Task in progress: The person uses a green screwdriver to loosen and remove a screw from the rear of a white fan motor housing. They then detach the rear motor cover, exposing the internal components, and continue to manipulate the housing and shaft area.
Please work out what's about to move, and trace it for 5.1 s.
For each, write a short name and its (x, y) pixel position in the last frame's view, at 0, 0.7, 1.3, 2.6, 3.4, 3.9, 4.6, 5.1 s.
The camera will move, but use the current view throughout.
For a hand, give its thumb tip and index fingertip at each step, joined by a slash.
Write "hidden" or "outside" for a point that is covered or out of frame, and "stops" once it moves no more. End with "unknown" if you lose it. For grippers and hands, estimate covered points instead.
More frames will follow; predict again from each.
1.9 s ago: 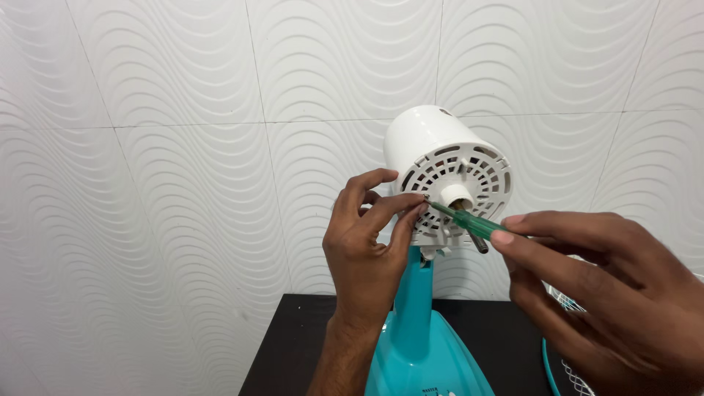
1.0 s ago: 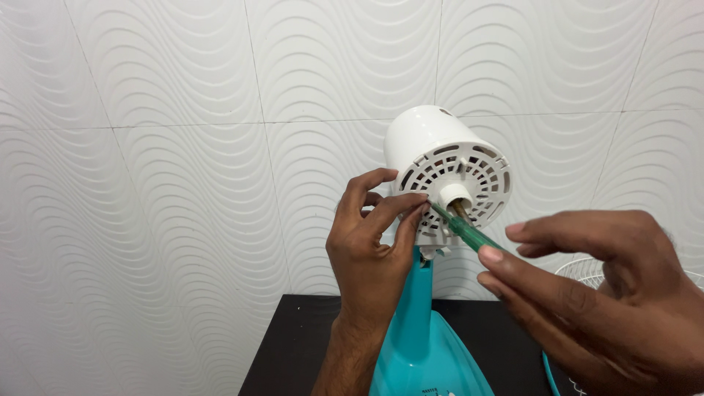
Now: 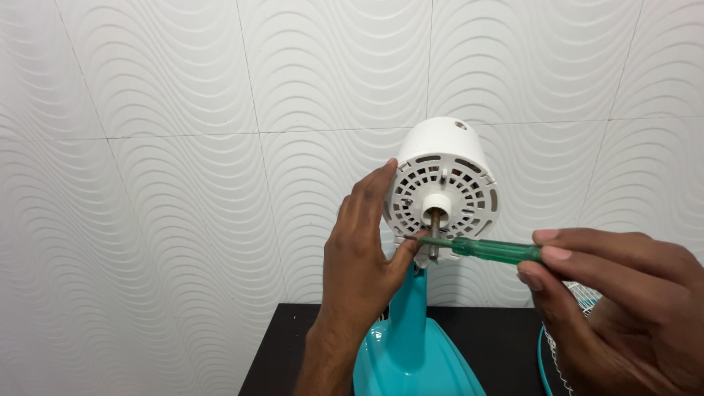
green screwdriver: (482, 249) (524, 218) (507, 226) (512, 222) (495, 228) (489, 230) (498, 228) (521, 228)
white fan motor housing: (441, 178) (419, 176) (420, 178) (419, 177) (424, 178) stops
left hand: (427, 239)/(394, 162) (443, 221)/(407, 189) (433, 220)/(418, 196) (434, 221)/(431, 205) (428, 225)/(437, 205) (419, 222)/(431, 204) (427, 222)/(425, 208) (425, 218)/(421, 211)
right hand: (530, 267)/(563, 250) (591, 233)/(614, 223) (557, 236)/(590, 230) (531, 238)/(540, 210) (529, 255)/(520, 221) (536, 238)/(541, 221) (532, 255)/(538, 226) (571, 246)/(587, 213)

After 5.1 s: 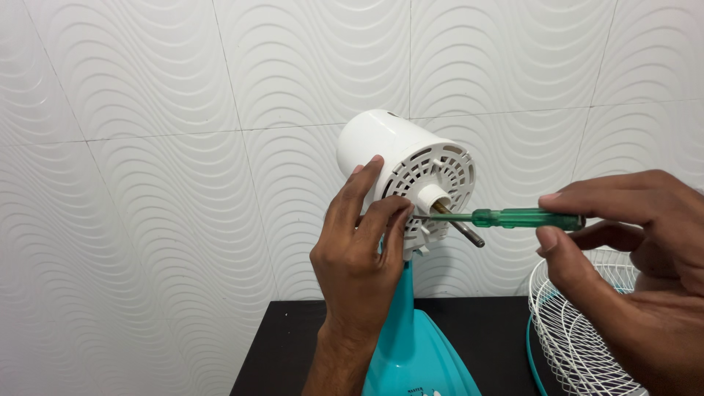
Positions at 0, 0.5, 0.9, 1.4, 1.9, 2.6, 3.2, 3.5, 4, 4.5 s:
green screwdriver: (500, 218) (503, 214) (510, 213) (502, 213) (489, 215) (482, 211) (478, 212) (477, 211) (466, 217) (467, 219)
left hand: (407, 212)/(403, 204) (399, 219)/(414, 194) (397, 211)/(399, 199) (405, 204)/(391, 191) (411, 219)/(380, 165) (403, 213)/(383, 168) (410, 214)/(396, 201) (408, 215)/(398, 204) (404, 216)/(421, 193) (402, 213)/(417, 193)
right hand: (550, 234)/(564, 199) (548, 230)/(564, 198) (559, 227)/(583, 190) (545, 217)/(557, 197) (530, 219)/(547, 200) (522, 224)/(532, 198) (511, 224)/(522, 200) (507, 227)/(519, 202) (497, 246)/(501, 209) (497, 242)/(507, 216)

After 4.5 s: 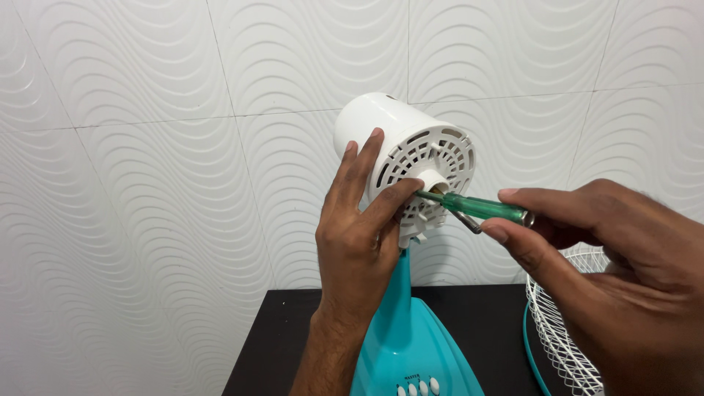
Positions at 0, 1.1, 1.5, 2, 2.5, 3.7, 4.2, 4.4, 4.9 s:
left hand: (403, 201)/(418, 180) (422, 206)/(434, 184) (415, 206)/(428, 184) (418, 207)/(424, 190) (423, 208)/(424, 191) (460, 222)/(457, 195) (449, 219)/(448, 191) (448, 214)/(441, 196) (446, 220)/(442, 186)
right hand: (502, 229)/(513, 202) (502, 224)/(523, 202) (512, 232)/(515, 202) (512, 208)/(534, 194) (521, 206)/(539, 206) (504, 225)/(529, 206) (506, 238)/(513, 198) (501, 239)/(522, 193) (511, 231)/(521, 200)

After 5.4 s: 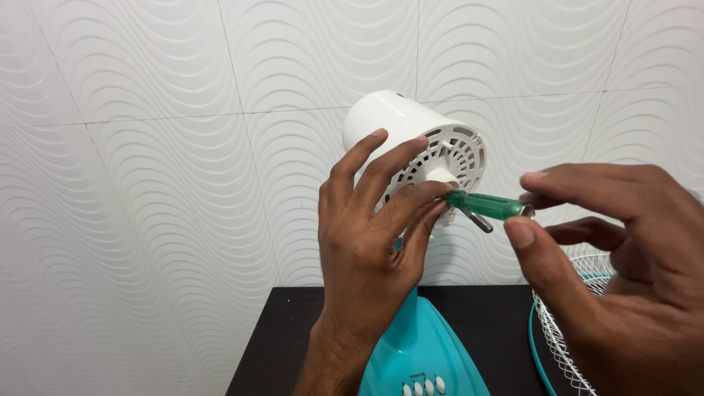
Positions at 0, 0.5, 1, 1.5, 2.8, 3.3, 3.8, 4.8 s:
green screwdriver: (477, 204) (484, 201) (485, 197) (487, 200) (538, 215) stops
left hand: (446, 209)/(446, 189) (444, 209)/(447, 182) (419, 204)/(423, 185) (418, 202)/(421, 188) (409, 204)/(418, 187) (422, 199)/(414, 188) (423, 194)/(408, 188) (417, 200)/(416, 192)
right hand: (521, 220)/(541, 190) (533, 225)/(536, 193) (543, 217)/(539, 180) (525, 215)/(532, 188) (604, 192)/(609, 179) (601, 197)/(609, 180) (607, 195)/(609, 179) (615, 193)/(614, 179)

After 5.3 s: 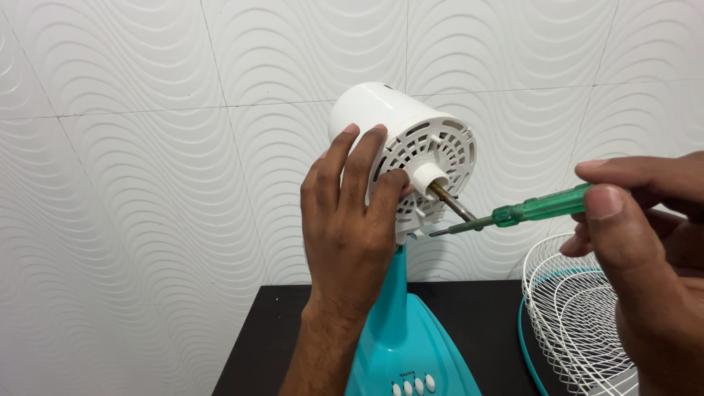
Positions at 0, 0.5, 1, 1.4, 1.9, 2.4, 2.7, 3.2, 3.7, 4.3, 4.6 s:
green screwdriver: (519, 212) (518, 212) (593, 189) (652, 184) (657, 182) (628, 184) (630, 182) (608, 184) (622, 174) (528, 203) (504, 204)
white fan motor housing: (404, 146) (405, 144) (406, 150) (406, 150) (406, 150) (406, 150) (406, 150) (406, 150) (401, 151) (397, 152) (380, 150)
left hand: (413, 186)/(398, 179) (425, 185)/(401, 184) (466, 227)/(462, 222) (539, 368)/(542, 359) (484, 387)/(480, 380) (477, 390)/(469, 381) (479, 385)/(471, 379) (537, 354)/(527, 346) (436, 238)/(406, 131) (433, 228)/(406, 140) (435, 219)/(413, 144)
right hand: (600, 191)/(598, 175) (599, 188)/(597, 170) outside/(679, 171) outside outside outside outside (685, 155)/outside outside/(702, 154) (564, 181)/(566, 182) (540, 196)/(538, 203)

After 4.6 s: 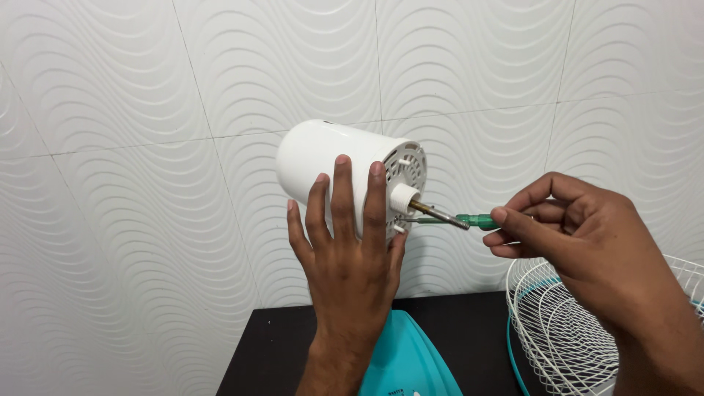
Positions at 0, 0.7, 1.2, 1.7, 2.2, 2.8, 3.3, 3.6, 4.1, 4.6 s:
green screwdriver: (475, 221) (467, 224) (447, 229) (454, 231) (443, 229) (449, 234) (411, 218) (407, 215) (437, 237) (433, 239)
left hand: (411, 239)/(378, 171) (405, 233)/(374, 173) (404, 228)/(292, 186) (405, 219)/(301, 177) (402, 220)/(310, 198) (400, 221)/(303, 197) (394, 219)/(302, 198) (395, 217)/(306, 196) (402, 217)/(320, 193) (399, 216)/(315, 192)
right hand: (507, 212)/(507, 219) (492, 207)/(491, 222) (447, 223)/(447, 245) (442, 226)/(444, 221) (442, 221)/(445, 253) (434, 234)/(433, 229) (435, 248)/(416, 215) (427, 244)/(412, 210) (426, 239)/(420, 215) (420, 238)/(417, 236)

